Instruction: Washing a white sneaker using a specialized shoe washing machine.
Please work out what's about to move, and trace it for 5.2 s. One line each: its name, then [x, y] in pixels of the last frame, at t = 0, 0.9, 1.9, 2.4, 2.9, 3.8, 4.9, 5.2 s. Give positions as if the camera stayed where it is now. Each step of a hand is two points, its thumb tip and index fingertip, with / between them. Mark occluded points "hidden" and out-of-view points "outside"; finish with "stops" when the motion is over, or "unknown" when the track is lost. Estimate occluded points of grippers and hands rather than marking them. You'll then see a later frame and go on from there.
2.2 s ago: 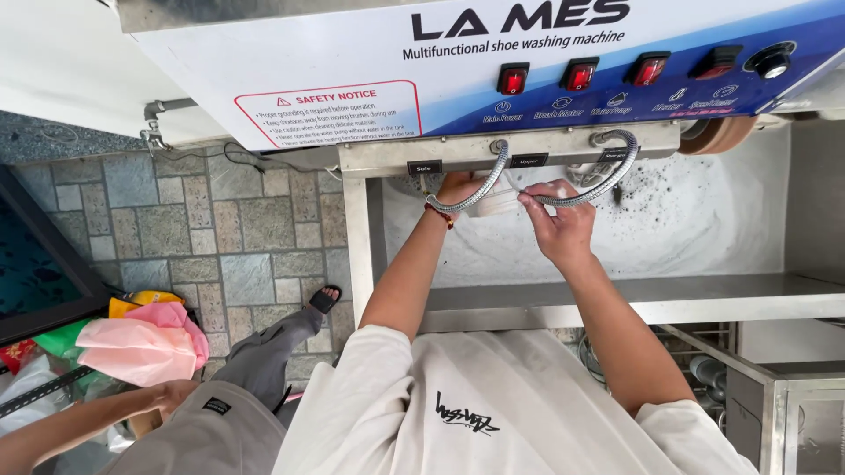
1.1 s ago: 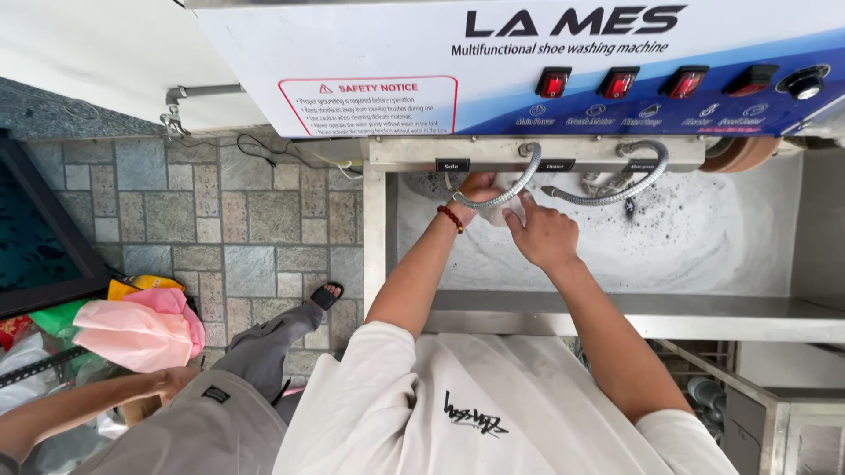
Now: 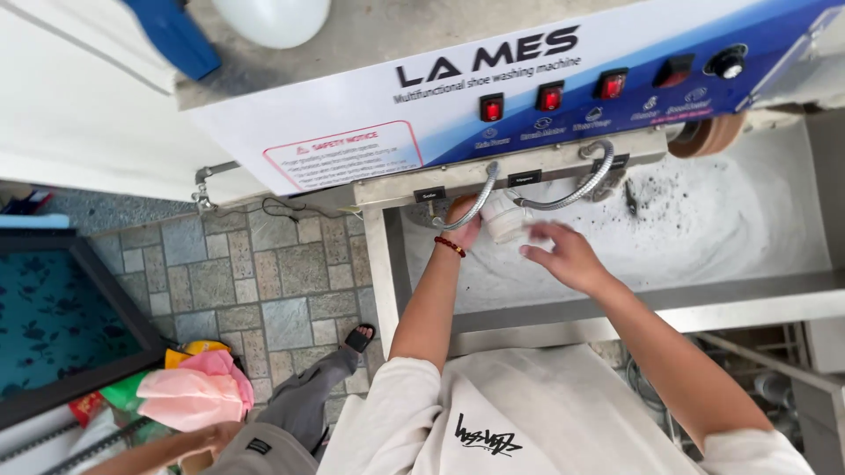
white sneaker: [502, 215] [512, 220] [516, 217] [520, 209] [517, 227] [509, 218] [509, 233] [504, 240]
left hand: [478, 196]/[485, 191] [499, 211]/[496, 199] [504, 206]/[496, 193] [501, 210]/[496, 197] [504, 204]/[499, 187] [478, 192]/[489, 185] [495, 211]/[493, 197] [489, 207]/[485, 194]
right hand: [522, 262]/[521, 233] [495, 217]/[532, 190] [500, 223]/[539, 193] [502, 225]/[537, 190] [496, 224]/[534, 199] [493, 229]/[533, 201] [522, 215]/[524, 191] [516, 206]/[520, 192]

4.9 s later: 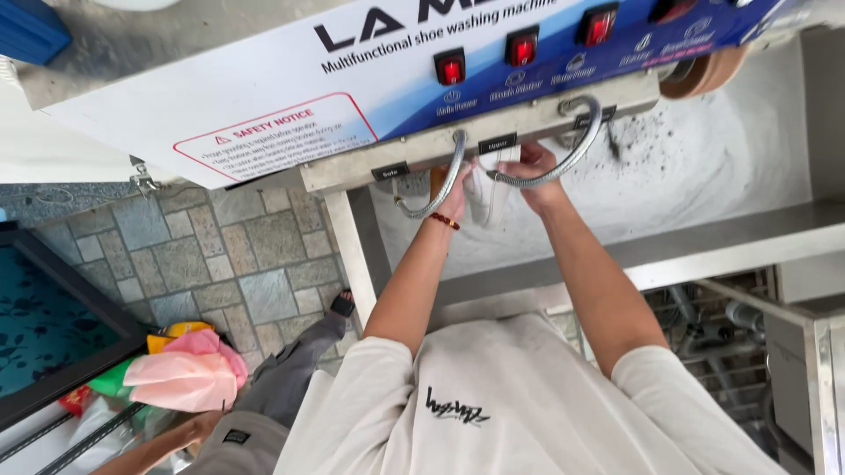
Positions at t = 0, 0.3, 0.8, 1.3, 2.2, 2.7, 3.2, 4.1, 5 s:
white sneaker: [488, 185] [483, 193] [486, 174] [486, 177] [495, 247] [496, 252] [506, 202] [488, 208] [509, 193]
left hand: [472, 160]/[469, 144] [464, 156]/[459, 141] [475, 166]/[469, 155] [465, 165]/[462, 157] [471, 248]/[485, 225] [475, 252]/[494, 240] [484, 191]/[489, 182] [465, 156]/[461, 145] [460, 178]/[463, 165]
right hand: [501, 167]/[502, 137] [494, 155]/[497, 138] [495, 179]/[505, 141] [493, 176]/[505, 136] [478, 282]/[525, 254] [476, 298]/[532, 275] [490, 224]/[500, 192] [483, 187]/[495, 169] [517, 158]/[501, 155]

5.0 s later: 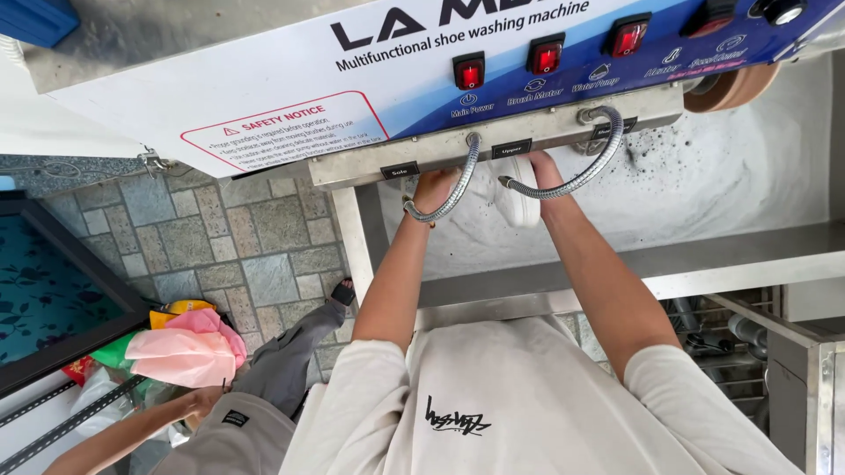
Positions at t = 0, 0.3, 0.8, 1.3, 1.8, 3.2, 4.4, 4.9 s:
white sneaker: [511, 189] [511, 195] [507, 210] [499, 225] [486, 202] [485, 170] [507, 183] [505, 182]
left hand: [462, 171]/[467, 157] [461, 167]/[464, 147] [470, 185]/[471, 168] [484, 182]/[482, 168] [487, 178]/[481, 166] [488, 183]/[485, 164] [505, 195]/[502, 168] [514, 207]/[509, 183]
right hand: [522, 152]/[505, 149] [525, 158]/[508, 145] [517, 195]/[510, 158] [523, 248]/[516, 185] [485, 199]/[496, 156] [512, 147]/[494, 148] [528, 173]/[521, 149] [525, 169]/[517, 155]

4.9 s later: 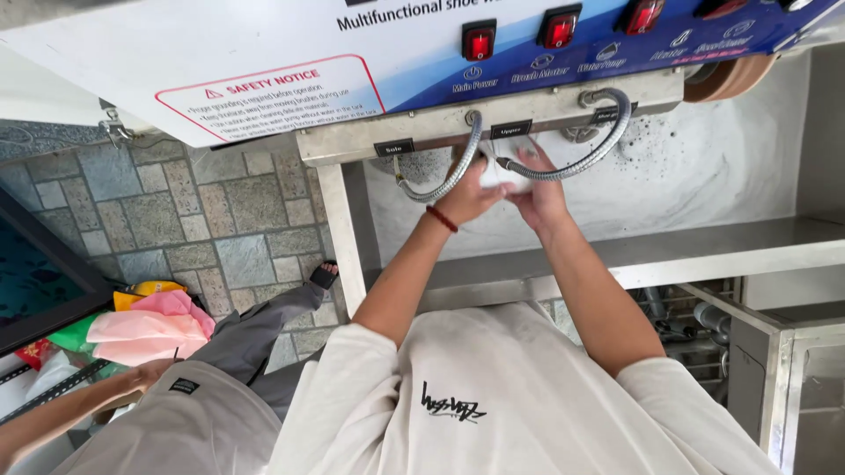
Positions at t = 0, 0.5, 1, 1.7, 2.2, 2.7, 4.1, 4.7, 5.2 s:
white sneaker: [504, 164] [498, 164] [498, 183] [490, 203] [494, 191] [490, 163] [483, 182] [478, 189] [459, 181]
left hand: [512, 189]/[508, 165] [482, 145]/[483, 130] [487, 157]/[482, 130] [490, 199]/[496, 163] [441, 173]/[484, 159] [480, 164]/[487, 141] [468, 204]/[482, 178] [460, 188]/[468, 186] [442, 182]/[429, 160]
right hand: [526, 151]/[517, 137] [522, 147]/[526, 127] [518, 189]/[518, 167] [511, 198]/[506, 172] [523, 158]/[487, 159] [498, 155]/[470, 160] [481, 224]/[515, 172] [500, 187]/[499, 185] [496, 169]/[496, 168]

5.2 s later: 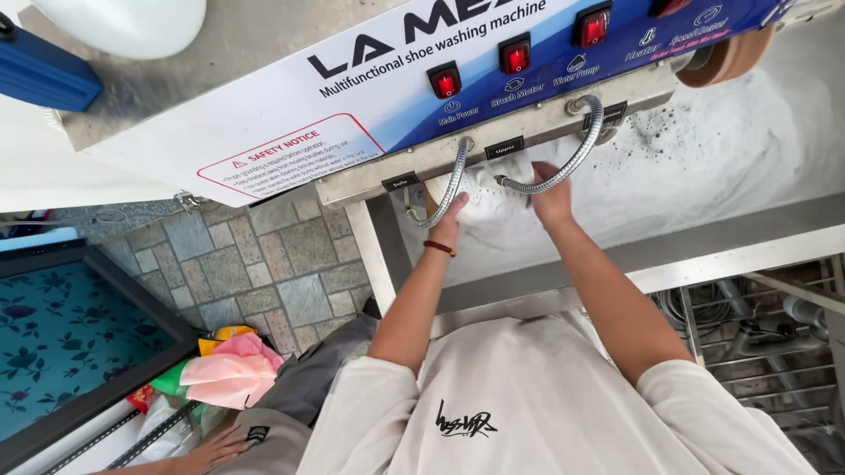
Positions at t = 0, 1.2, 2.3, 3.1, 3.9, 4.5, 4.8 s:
white sneaker: [486, 194] [487, 173] [505, 187] [497, 171] [498, 163] [503, 175] [503, 188]
left hand: [468, 198]/[453, 178] [456, 141]/[450, 135] [482, 157]/[477, 143] [463, 130]/[468, 129] [453, 132]/[461, 120] [460, 140]/[462, 127] [485, 157]/[465, 138]
right hand: [521, 177]/[521, 176] [512, 108]/[500, 106] [503, 146]/[498, 136] [499, 134]/[500, 121] [533, 108]/[518, 109] [523, 133]/[512, 117] [518, 160]/[522, 142]

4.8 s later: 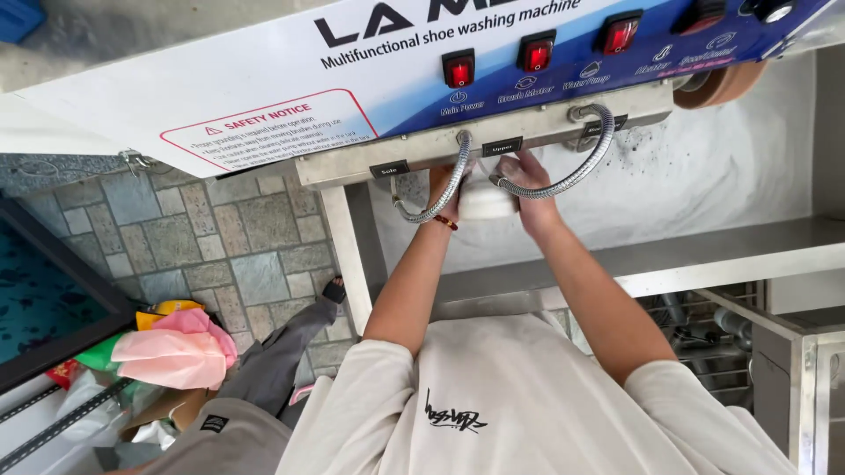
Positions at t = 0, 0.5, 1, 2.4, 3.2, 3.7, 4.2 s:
white sneaker: [486, 189] [496, 185] [500, 157] [498, 167] [490, 192] [497, 184] [495, 182]
left hand: [470, 155]/[450, 132] [451, 167]/[455, 156] [420, 132]/[448, 119] [451, 146]/[453, 127] [452, 162]/[449, 160] [452, 158]/[453, 155] [459, 147]/[462, 138]
right hand: [506, 163]/[510, 144] [527, 153]/[486, 158] [538, 112]/[488, 109] [533, 145]/[488, 139] [525, 164]/[486, 162] [533, 155]/[485, 158] [531, 161]/[487, 155]

